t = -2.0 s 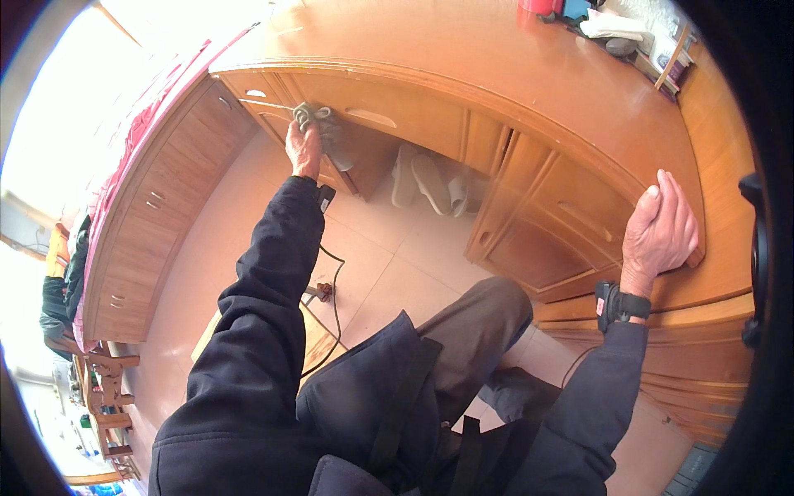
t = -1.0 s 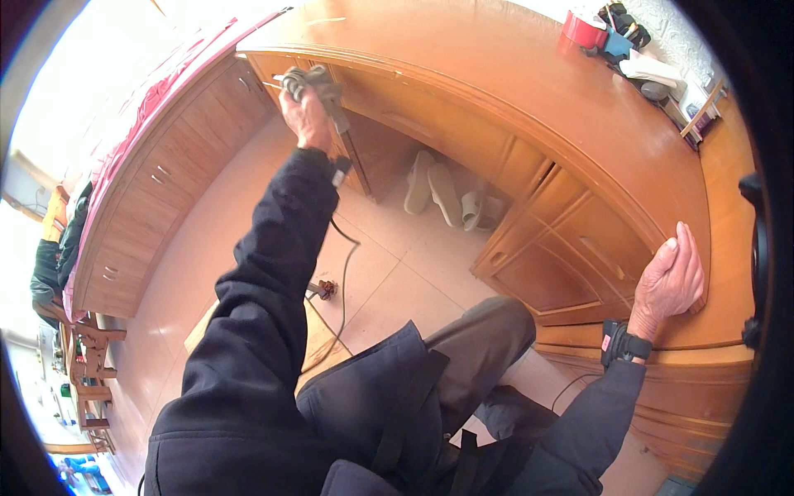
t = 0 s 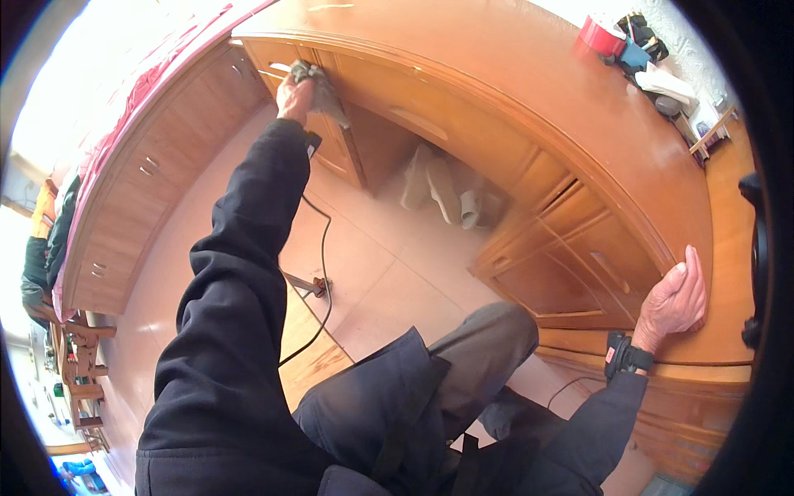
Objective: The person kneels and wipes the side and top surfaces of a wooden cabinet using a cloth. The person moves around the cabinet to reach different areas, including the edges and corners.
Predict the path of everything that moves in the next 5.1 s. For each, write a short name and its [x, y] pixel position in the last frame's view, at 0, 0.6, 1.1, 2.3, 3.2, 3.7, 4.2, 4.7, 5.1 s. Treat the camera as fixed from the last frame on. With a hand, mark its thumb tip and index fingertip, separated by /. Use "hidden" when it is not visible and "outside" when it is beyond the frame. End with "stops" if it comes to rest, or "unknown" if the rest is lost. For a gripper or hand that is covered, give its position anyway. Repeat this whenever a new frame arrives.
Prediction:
gray cleaning cloth: [319, 89] [330, 69] [331, 92] [349, 142] [548, 219] [561, 218] [593, 236] [635, 291] [634, 282]
left hand: [309, 76]/[306, 73] [324, 57]/[317, 60] [332, 88]/[320, 86] [347, 129]/[342, 129] [553, 212]/[551, 191] [569, 209]/[563, 190] [601, 249]/[595, 228] [629, 322]/[648, 299] [619, 306]/[644, 279]
right hand: [686, 260]/[690, 246] [687, 263]/[691, 248] [689, 266]/[693, 249] [686, 264]/[690, 249] [653, 271]/[679, 252] [595, 344]/[609, 329] [554, 343]/[566, 327] [554, 348]/[565, 333] [557, 349]/[566, 335]

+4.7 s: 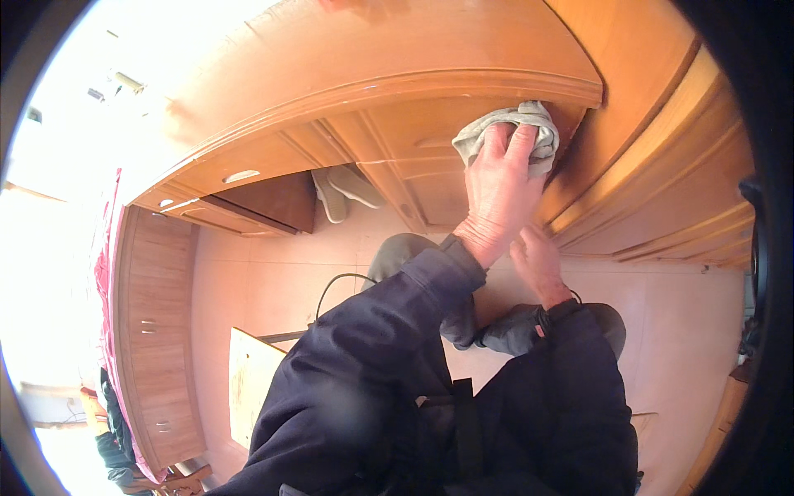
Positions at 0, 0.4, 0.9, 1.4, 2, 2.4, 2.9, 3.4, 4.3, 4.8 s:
gray cleaning cloth: [509, 134] [496, 127] [334, 173] [410, 146] [344, 181] [409, 173] [506, 156] [518, 192] [517, 160] [537, 132]
left hand: [535, 166]/[529, 128] [506, 162]/[500, 114] [329, 159]/[315, 153] [419, 139]/[393, 143] [343, 171]/[330, 169] [419, 172]/[402, 167] [516, 170]/[498, 149] [512, 186]/[514, 180] [452, 162]/[469, 174] [451, 166]/[467, 175]
right hand: [516, 244]/[517, 223] [522, 243]/[522, 223] [514, 247]/[512, 229] [511, 247]/[509, 232] [518, 250]/[516, 239] [509, 254]/[510, 249] [507, 248]/[509, 243] [524, 209]/[542, 171] [538, 164]/[554, 158] [570, 131]/[575, 126]

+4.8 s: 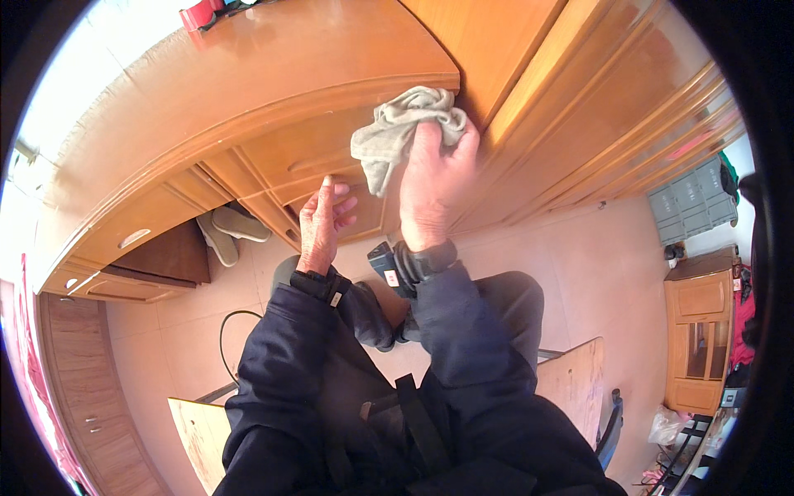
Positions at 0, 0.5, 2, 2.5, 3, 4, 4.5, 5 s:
gray cleaning cloth: [401, 130] [394, 186] [369, 31] [267, 72] [383, 13] [270, 42] [395, 21] outside
left hand: [326, 182]/[342, 186] [333, 184]/[343, 188] [355, 182]/[359, 186] stops
right hand: [432, 121]/[437, 116] [419, 170]/[405, 165] [371, 17]/outside [287, 80]/[291, 63] [382, 17]/[401, 29] [292, 46]/[297, 43] [397, 30]/[423, 35] outside

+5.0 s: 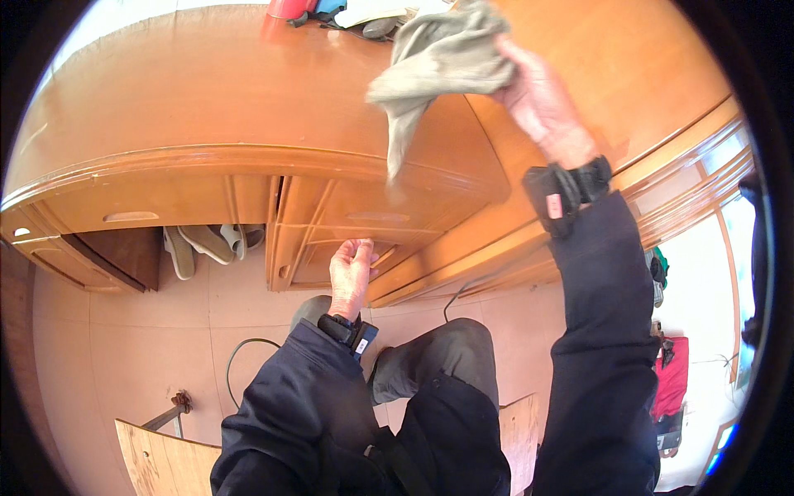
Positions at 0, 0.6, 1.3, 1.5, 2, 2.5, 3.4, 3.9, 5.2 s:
gray cleaning cloth: [440, 62] [407, 120] [413, 114] [356, 91] [418, 100] [437, 118] [405, 132] [377, 139] [478, 142]
left hand: [368, 239]/[370, 244] [366, 239]/[368, 242] [368, 240]/[369, 242] [363, 240]/[365, 239] [363, 240]/[367, 243] [371, 241]/[375, 245] [391, 118]/[413, 75] [407, 123]/[419, 110] [464, 166]/[477, 165]
right hand: [503, 36]/[478, 39] [448, 136]/[440, 122] [402, 162]/[405, 142] [298, 171]/[317, 120] [439, 121]/[450, 125] [445, 149]/[449, 151] [382, 302]/[377, 299] [363, 309]/[358, 307] [360, 309]/[357, 308]

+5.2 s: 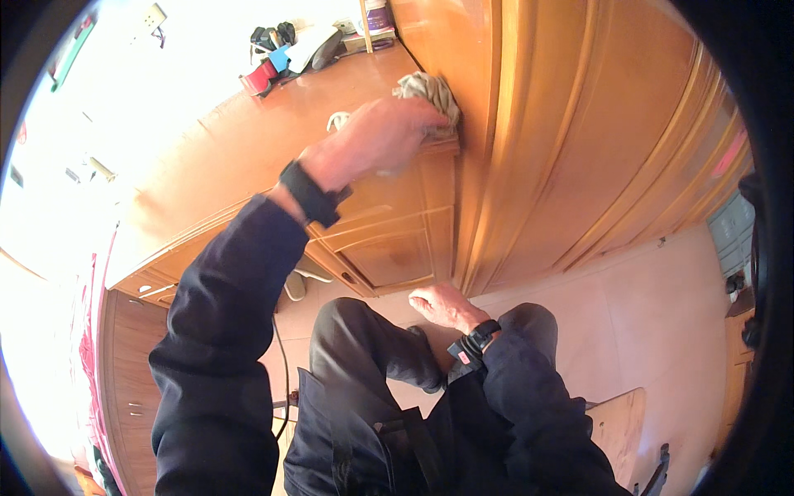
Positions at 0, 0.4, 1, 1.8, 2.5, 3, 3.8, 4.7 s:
gray cleaning cloth: [419, 102] [300, 152] [260, 164] [204, 193] [228, 162] [329, 98] [183, 195] [223, 173]
left hand: [410, 134]/[433, 124] [245, 156]/[267, 136] [278, 170]/[293, 150] [185, 219]/[186, 207] [222, 155]/[223, 155] [305, 108]/[313, 99] [175, 201]/[178, 193] [189, 202]/[193, 190]
right hand: [411, 300]/[415, 300] [416, 298]/[416, 297] [421, 304]/[423, 302] [432, 303]/[431, 302] [425, 311]/[423, 309] [429, 314]/[428, 313] [431, 318]/[428, 314] [436, 315]/[437, 312]

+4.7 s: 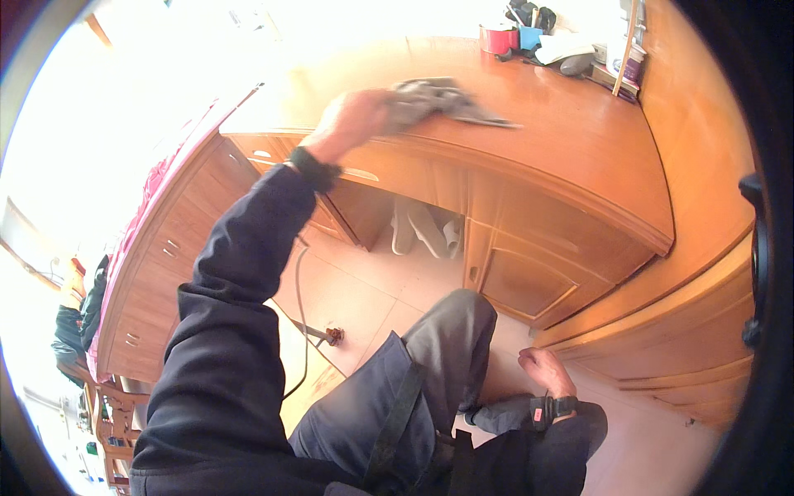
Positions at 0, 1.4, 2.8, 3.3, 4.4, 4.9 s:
gray cleaning cloth: [434, 103] [573, 131] [453, 78] [320, 101] [589, 109] [435, 70]
left hand: [382, 105]/[390, 96] [579, 127]/[579, 100] [441, 73]/[439, 70] [307, 102]/[306, 102] [582, 99]/[582, 94] [423, 66]/[419, 66]

